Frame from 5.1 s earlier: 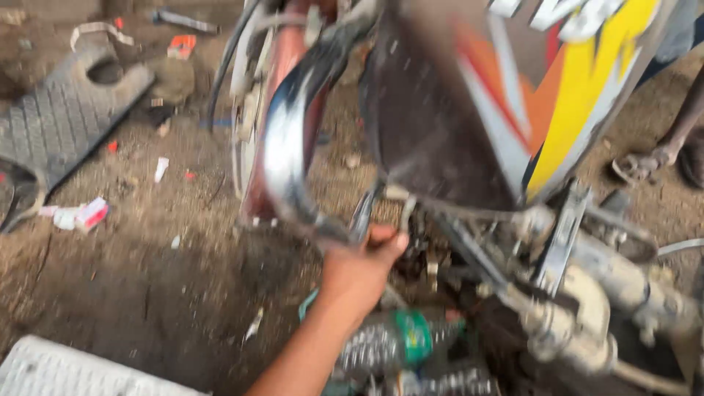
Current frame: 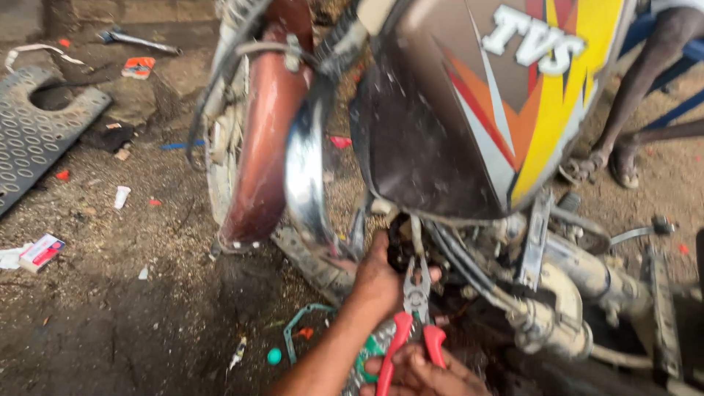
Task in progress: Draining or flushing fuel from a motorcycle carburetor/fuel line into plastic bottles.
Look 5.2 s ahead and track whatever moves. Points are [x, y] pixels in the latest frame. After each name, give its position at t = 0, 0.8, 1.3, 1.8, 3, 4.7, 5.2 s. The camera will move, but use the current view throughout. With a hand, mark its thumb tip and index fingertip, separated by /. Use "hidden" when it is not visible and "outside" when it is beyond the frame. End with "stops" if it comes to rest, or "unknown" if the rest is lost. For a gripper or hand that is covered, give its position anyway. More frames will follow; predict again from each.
red-handled pliers: [416, 319] [391, 307] hidden hidden hidden hidden hidden
clear plastic bottle with green label and neck loop: [374, 352] [374, 352] [374, 352] [427, 334] [490, 305] [490, 305] [412, 315]
short translucent fuel hose: [417, 236] [406, 245] [405, 239] [408, 234] [404, 230] stops
left hand: [436, 274]/[405, 239] [441, 296]/[407, 253] [428, 260]/[390, 225] [411, 248]/[412, 250] [408, 242]/[413, 253] [400, 245]/[407, 272] [399, 245]/[406, 268]
right hand: [419, 357]/[396, 350] [389, 344]/[370, 326] unknown

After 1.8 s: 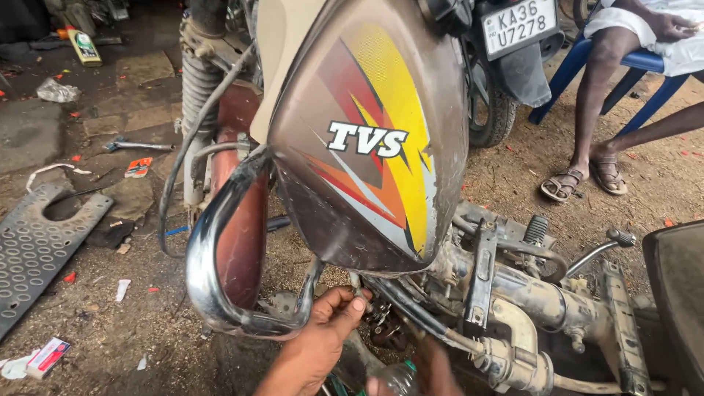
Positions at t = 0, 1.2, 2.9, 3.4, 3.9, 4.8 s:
clear plastic bottle with green label and neck loop: [396, 382] [364, 353] [364, 353] [363, 366] stops
left hand: [359, 299]/[365, 300] [359, 294]/[367, 302] [353, 297]/[363, 323] [350, 298]/[360, 319] stops
right hand: [375, 362]/[417, 313] [364, 341]/[392, 312] unknown

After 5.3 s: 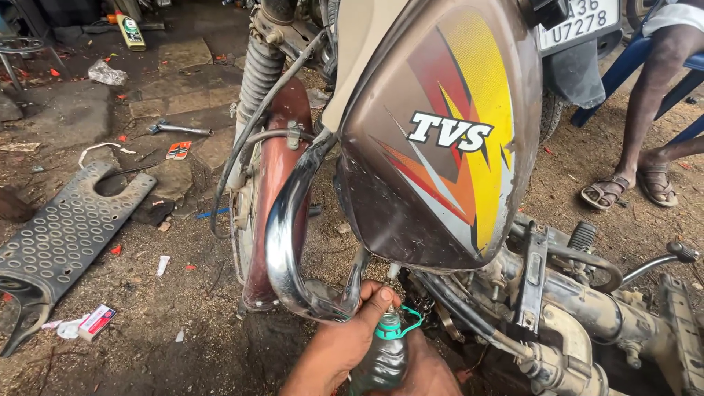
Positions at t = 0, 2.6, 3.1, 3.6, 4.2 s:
clear plastic bottle with green label and neck loop: [382, 361] hidden hidden outside outside
short translucent fuel hose: [393, 274] [397, 285] [390, 268] [385, 279] [414, 271]
left hand: [387, 293]/[395, 306] [416, 300]/[420, 292] [406, 280]/[412, 276] [402, 282]/[403, 283] [425, 283]/[426, 284]

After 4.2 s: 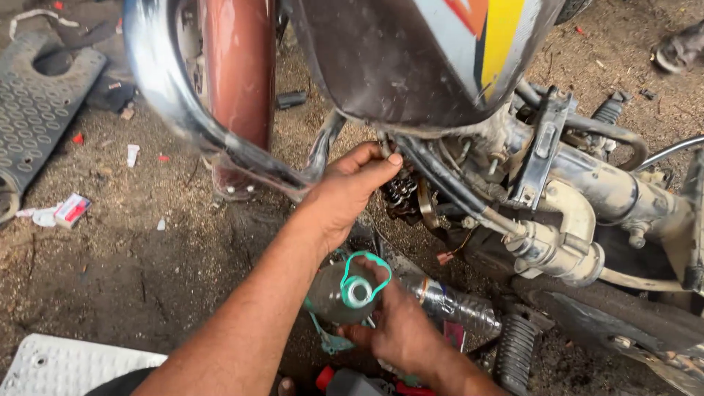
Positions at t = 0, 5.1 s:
short translucent fuel hose: [386, 148] [360, 167]
left hand: [397, 160]/[399, 164] [381, 182]/[381, 182]

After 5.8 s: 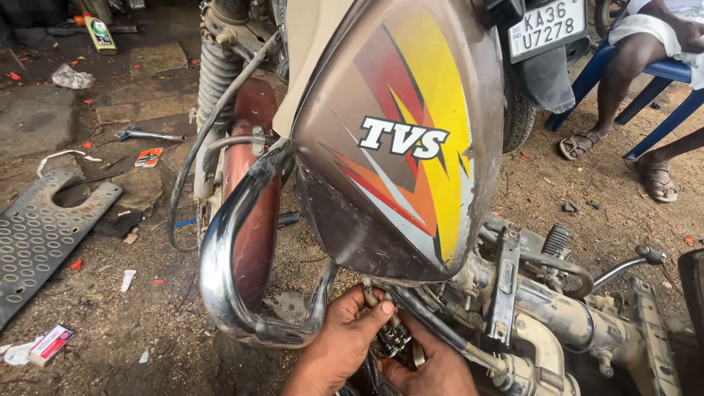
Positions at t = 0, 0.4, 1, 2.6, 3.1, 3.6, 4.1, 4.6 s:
clear plastic bottle with green label and neck loop: hidden hidden hidden hidden hidden outside [377, 386] [383, 385]
left hand: [390, 307]/[391, 308] [384, 303]/[384, 312] [400, 314]/[407, 320] [382, 306]/[389, 319] [387, 308]/[395, 315] [391, 319]/[394, 325] [385, 311]/[389, 317] [384, 309]/[388, 314]
right hand: [379, 364]/[396, 306] [378, 370]/[398, 306] [392, 384]/[407, 318] unknown

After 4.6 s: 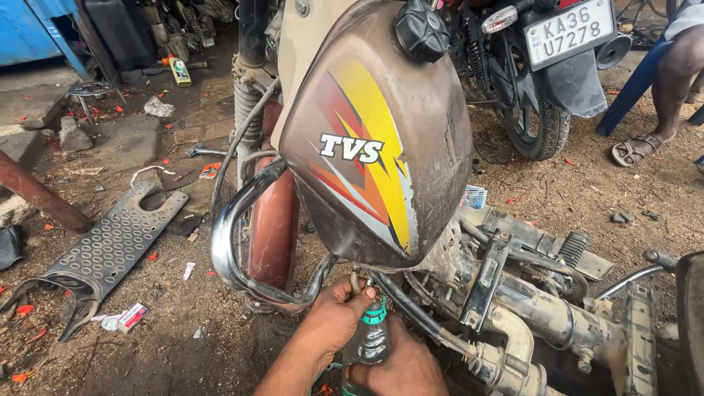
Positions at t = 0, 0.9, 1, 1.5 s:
clear plastic bottle with green label and neck loop: [366, 352] [366, 355] [366, 359] outside
left hand: [373, 290]/[377, 295] [371, 291]/[372, 287] [372, 290]/[373, 280] [371, 291]/[368, 278]
right hand: [353, 375]/[384, 315] [352, 369]/[374, 293] [350, 368]/[371, 295] [355, 376]/[378, 321]

